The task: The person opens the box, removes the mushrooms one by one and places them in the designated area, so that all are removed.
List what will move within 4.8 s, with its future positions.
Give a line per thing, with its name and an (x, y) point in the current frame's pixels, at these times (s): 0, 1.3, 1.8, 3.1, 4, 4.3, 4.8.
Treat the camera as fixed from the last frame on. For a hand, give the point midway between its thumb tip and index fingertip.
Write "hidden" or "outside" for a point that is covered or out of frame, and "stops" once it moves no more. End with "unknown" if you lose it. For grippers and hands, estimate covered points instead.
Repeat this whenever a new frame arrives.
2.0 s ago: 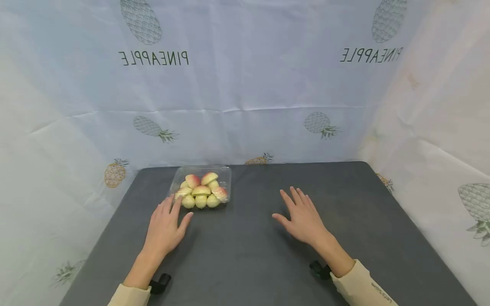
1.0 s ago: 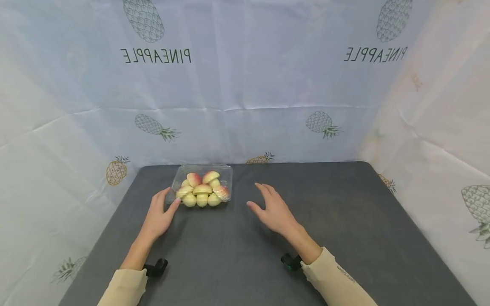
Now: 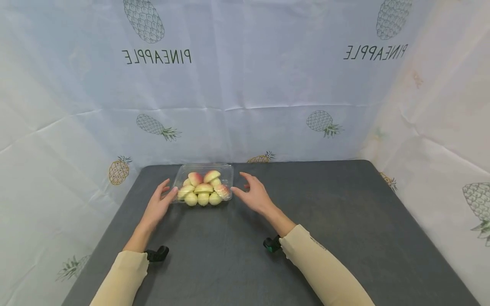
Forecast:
clear plastic clamshell box: (204, 185) (204, 186) (208, 186) (218, 189) (227, 192) (230, 193) (234, 195)
yellow toy mushroom with red cap: (213, 178) (214, 179) (217, 179) (227, 182) (235, 184) (237, 185) (242, 187)
left hand: (169, 185) (177, 187) (180, 188) (191, 192) (200, 195) (203, 196) (208, 198)
right hand: (234, 182) (225, 186) (228, 187) (240, 191) (250, 193) (253, 194) (259, 196)

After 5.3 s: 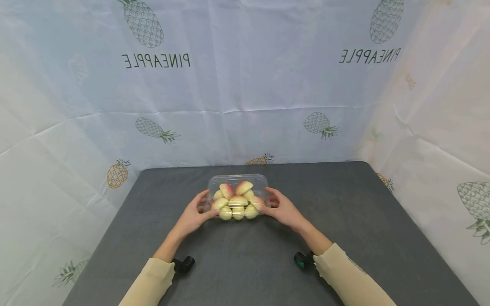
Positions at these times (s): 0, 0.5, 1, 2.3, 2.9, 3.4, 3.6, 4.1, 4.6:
clear plastic clamshell box: (238, 197) (242, 198) (246, 199) (256, 203) stops
yellow toy mushroom with red cap: (245, 190) (249, 190) (254, 191) (263, 195) stops
left hand: (212, 201) (217, 202) (221, 203) (230, 207) (231, 204) stops
right hand: (262, 199) (267, 200) (273, 201) (287, 209) (291, 212) (289, 211) stops

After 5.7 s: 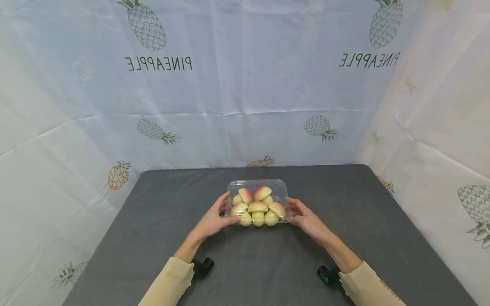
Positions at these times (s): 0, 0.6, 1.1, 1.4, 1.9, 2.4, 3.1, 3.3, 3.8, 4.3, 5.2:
right hand: (288, 210) (288, 209) (289, 211) (289, 212) (289, 210) (289, 209) (289, 203) (289, 200) (290, 195) (290, 193) (291, 186)

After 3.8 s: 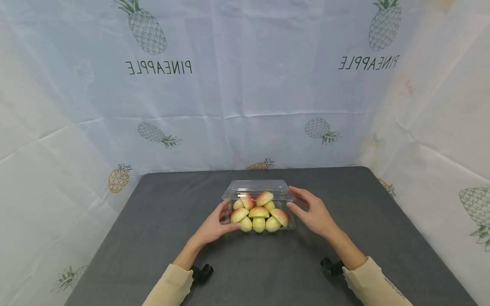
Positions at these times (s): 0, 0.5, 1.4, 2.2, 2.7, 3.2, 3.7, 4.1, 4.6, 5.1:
right hand: (290, 198) (290, 195) (291, 189) (291, 181) (291, 177) (290, 171) (290, 169) (288, 168) (288, 171) (287, 173)

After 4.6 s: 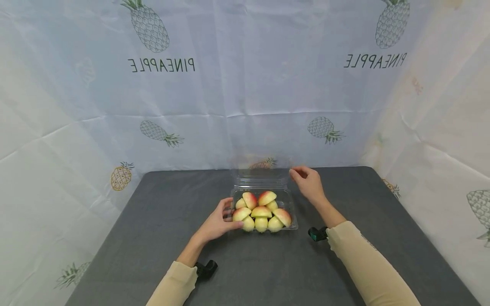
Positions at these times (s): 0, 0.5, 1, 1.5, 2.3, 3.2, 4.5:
right hand: (291, 170) (290, 173) (289, 178) (288, 182) (289, 185) (291, 186) (278, 190)

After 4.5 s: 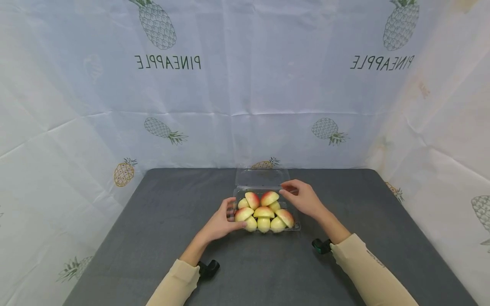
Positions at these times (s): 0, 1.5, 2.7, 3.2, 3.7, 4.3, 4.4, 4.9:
yellow toy mushroom with red cap: (271, 201) (271, 201) (271, 200) (273, 196) (275, 194) (283, 191) (285, 191) (294, 191)
right hand: (281, 191) (268, 198) (269, 199) (271, 195) (275, 191) (284, 188) (286, 188) (296, 187)

